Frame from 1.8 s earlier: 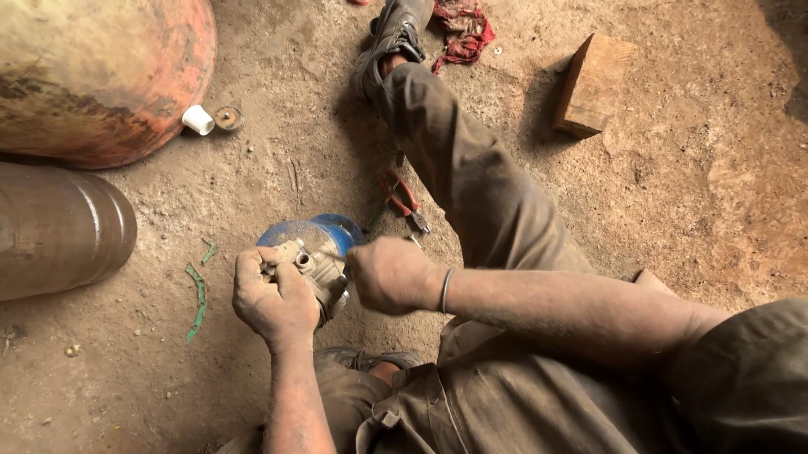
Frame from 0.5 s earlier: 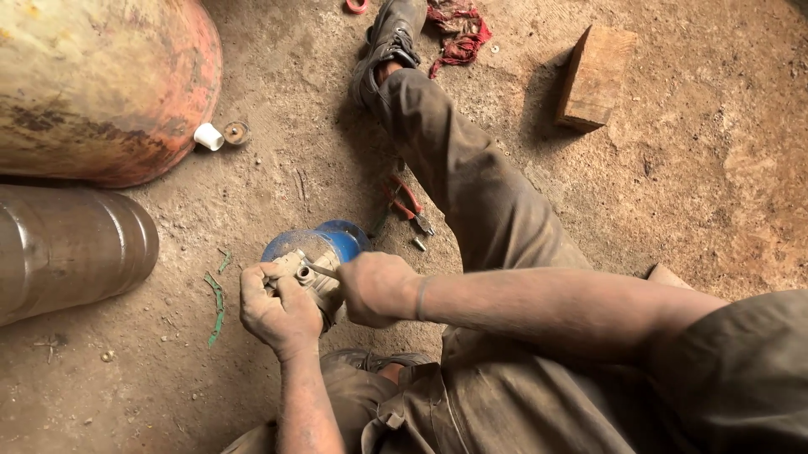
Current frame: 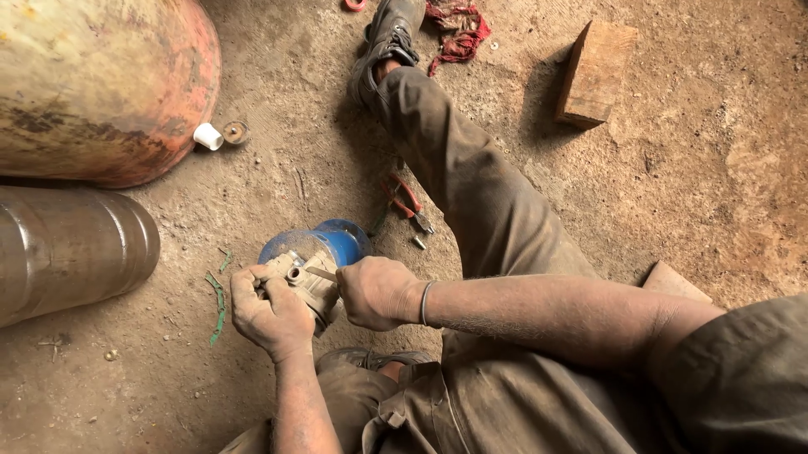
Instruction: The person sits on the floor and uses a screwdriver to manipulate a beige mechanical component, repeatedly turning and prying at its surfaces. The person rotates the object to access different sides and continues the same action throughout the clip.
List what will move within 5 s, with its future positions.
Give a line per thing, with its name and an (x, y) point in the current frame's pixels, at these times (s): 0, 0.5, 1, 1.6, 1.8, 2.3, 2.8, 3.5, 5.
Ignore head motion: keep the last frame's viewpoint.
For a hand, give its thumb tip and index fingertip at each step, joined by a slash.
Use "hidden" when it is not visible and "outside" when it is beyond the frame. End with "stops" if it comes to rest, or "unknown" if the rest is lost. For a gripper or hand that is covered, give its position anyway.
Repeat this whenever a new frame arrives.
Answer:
flat-bladed hand tool with yellow handle: (323, 274) (330, 279) (324, 290) (323, 288) (324, 288) (314, 285) (313, 295) (317, 294) (328, 275)
right hand: (352, 306)/(359, 295) (348, 293)/(359, 300) (349, 308)/(353, 315) (358, 305)/(359, 296) (355, 302)/(352, 284) (343, 305)/(348, 295) (335, 302)/(358, 308) (338, 294)/(351, 295) (350, 281)/(346, 273)

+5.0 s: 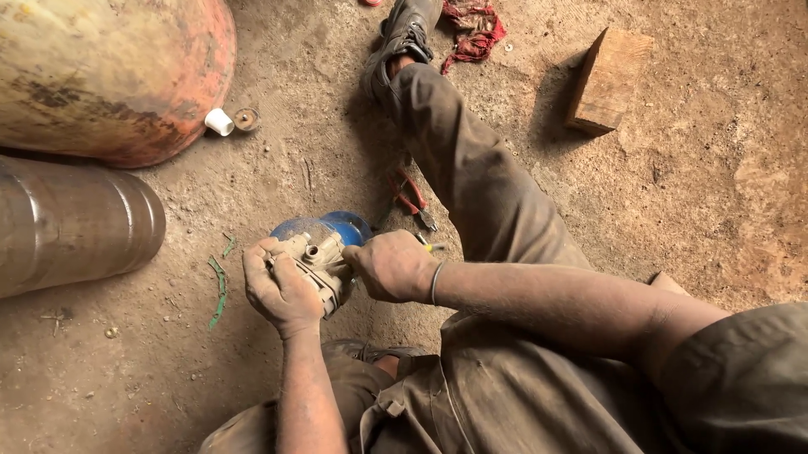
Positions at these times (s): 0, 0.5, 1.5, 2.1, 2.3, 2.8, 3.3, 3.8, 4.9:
beige metal mechanical component with ports: (318, 269) (320, 271) (321, 271) (322, 269) (325, 268) (318, 275) (336, 292) (317, 298) (310, 288)
left hand: (280, 258)/(280, 244) (280, 258)/(279, 244) (281, 257)/(278, 243) (282, 258)/(280, 244) (293, 252)/(279, 241) (336, 263)/(289, 250) (342, 250)/(294, 239) (321, 267)/(275, 261) (269, 262)/(268, 258)
right hand: (361, 268)/(358, 260) (368, 274)/(363, 267) (362, 264)/(362, 259) (367, 269)/(365, 262) (368, 265)/(357, 245) (332, 274)/(346, 259) (348, 269)/(342, 270) (326, 268)/(330, 257) (335, 279)/(324, 261)

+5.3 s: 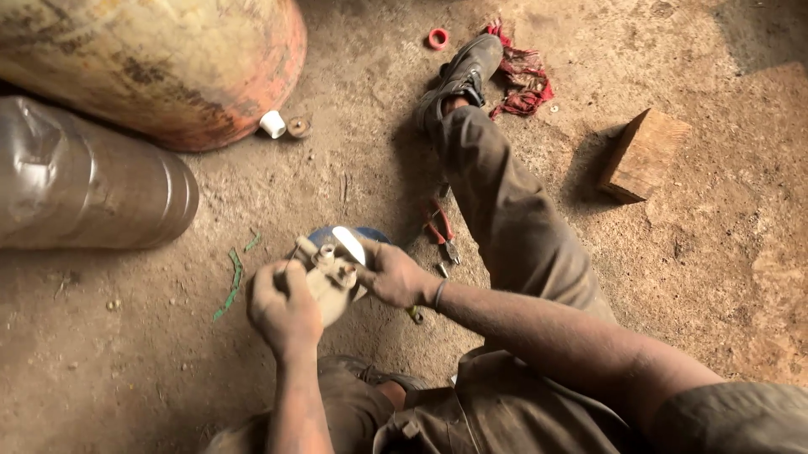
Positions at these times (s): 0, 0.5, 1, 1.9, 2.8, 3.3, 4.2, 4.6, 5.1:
beige metal mechanical component with ports: (327, 282) (316, 285) (317, 284) (320, 281) (317, 280) (316, 280) (316, 276) (313, 272) (321, 276)
flat-bladed hand tool with yellow handle: (355, 250) (361, 285) (350, 284) (347, 282) (346, 284) (345, 286) (346, 257) (340, 261) (355, 262)
left hand: (293, 267)/(288, 268) (276, 272)/(282, 270) (277, 273)/(283, 274) (275, 269)/(286, 273) (272, 272)/(285, 280) (271, 275)/(282, 276) (278, 275)/(282, 276) stops
right hand: (351, 273)/(340, 251) (373, 296)/(382, 291) (372, 292)/(377, 290) (370, 296)/(381, 300) (376, 316)/(392, 322) (356, 307)/(359, 320) (366, 296)/(375, 294) (365, 314)/(374, 310) (370, 275)/(374, 272)

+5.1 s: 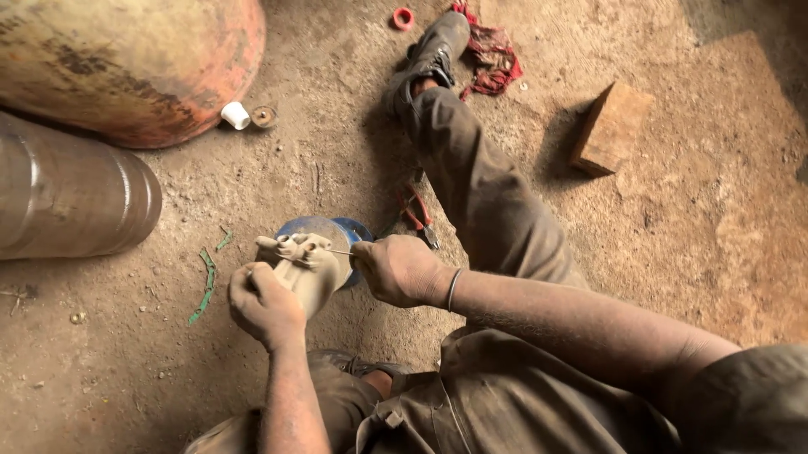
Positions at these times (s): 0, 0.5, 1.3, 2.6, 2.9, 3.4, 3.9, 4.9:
flat-bladed hand tool with yellow handle: (343, 252) (336, 255) (335, 255) (378, 243) (340, 256) (304, 298) (428, 329) (353, 333)
right hand: (360, 264)/(363, 262) (365, 262)/(365, 255) (362, 262)/(365, 258) (403, 266)/(400, 262) (351, 270)/(363, 271) (339, 324)/(343, 311) (327, 281)/(344, 298) (305, 270)/(299, 300)

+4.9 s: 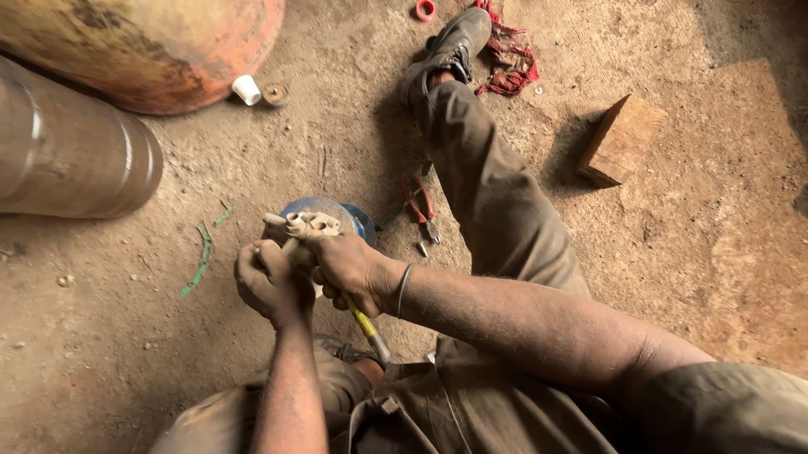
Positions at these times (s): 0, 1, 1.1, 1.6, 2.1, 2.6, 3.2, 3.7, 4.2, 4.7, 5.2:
beige metal mechanical component with ports: (300, 240) (307, 252) (308, 252) (315, 259) stops
flat-bladed hand tool with yellow handle: (357, 313) (352, 260) (352, 260) (365, 250) (354, 247) (371, 251) (341, 246) (343, 246) (346, 249) (361, 233) (353, 237)
right hand: (315, 245)/(306, 275) (352, 279)/(342, 291) (349, 280)/(332, 292) (380, 261)/(367, 285) (371, 261)/(369, 265) (386, 268)/(392, 263) (354, 252)/(366, 254) (361, 250)/(378, 264) (356, 243)/(390, 272) (376, 240)/(401, 243) (366, 238)/(388, 251)

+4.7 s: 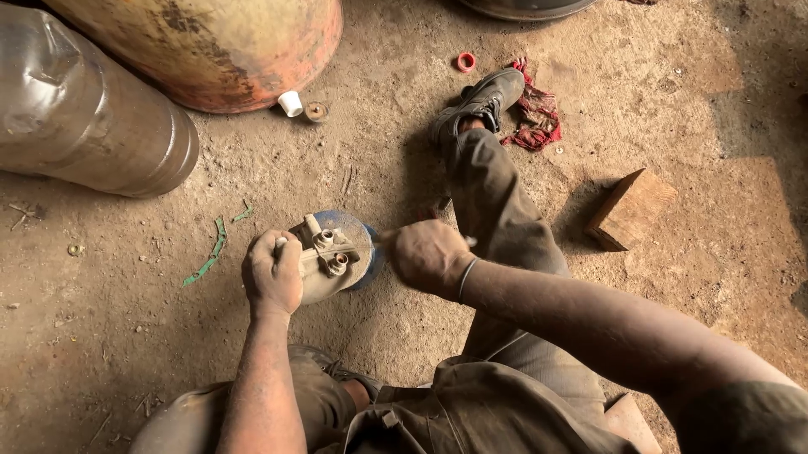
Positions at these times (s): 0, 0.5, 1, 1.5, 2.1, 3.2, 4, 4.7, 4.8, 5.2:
flat-bladed hand tool with yellow handle: (374, 242) (367, 244) (369, 242) (353, 250) (365, 253) (382, 256) (365, 260) (366, 258) (380, 253) (366, 255)
right hand: (387, 250)/(410, 257) (380, 245)/(399, 262) (385, 241)/(406, 263) (361, 255)/(374, 266) (374, 266)/(384, 271) (399, 270)/(398, 259) (377, 271)/(386, 281) (380, 273)/(391, 284) (399, 269)/(406, 274) (373, 270)/(382, 272)

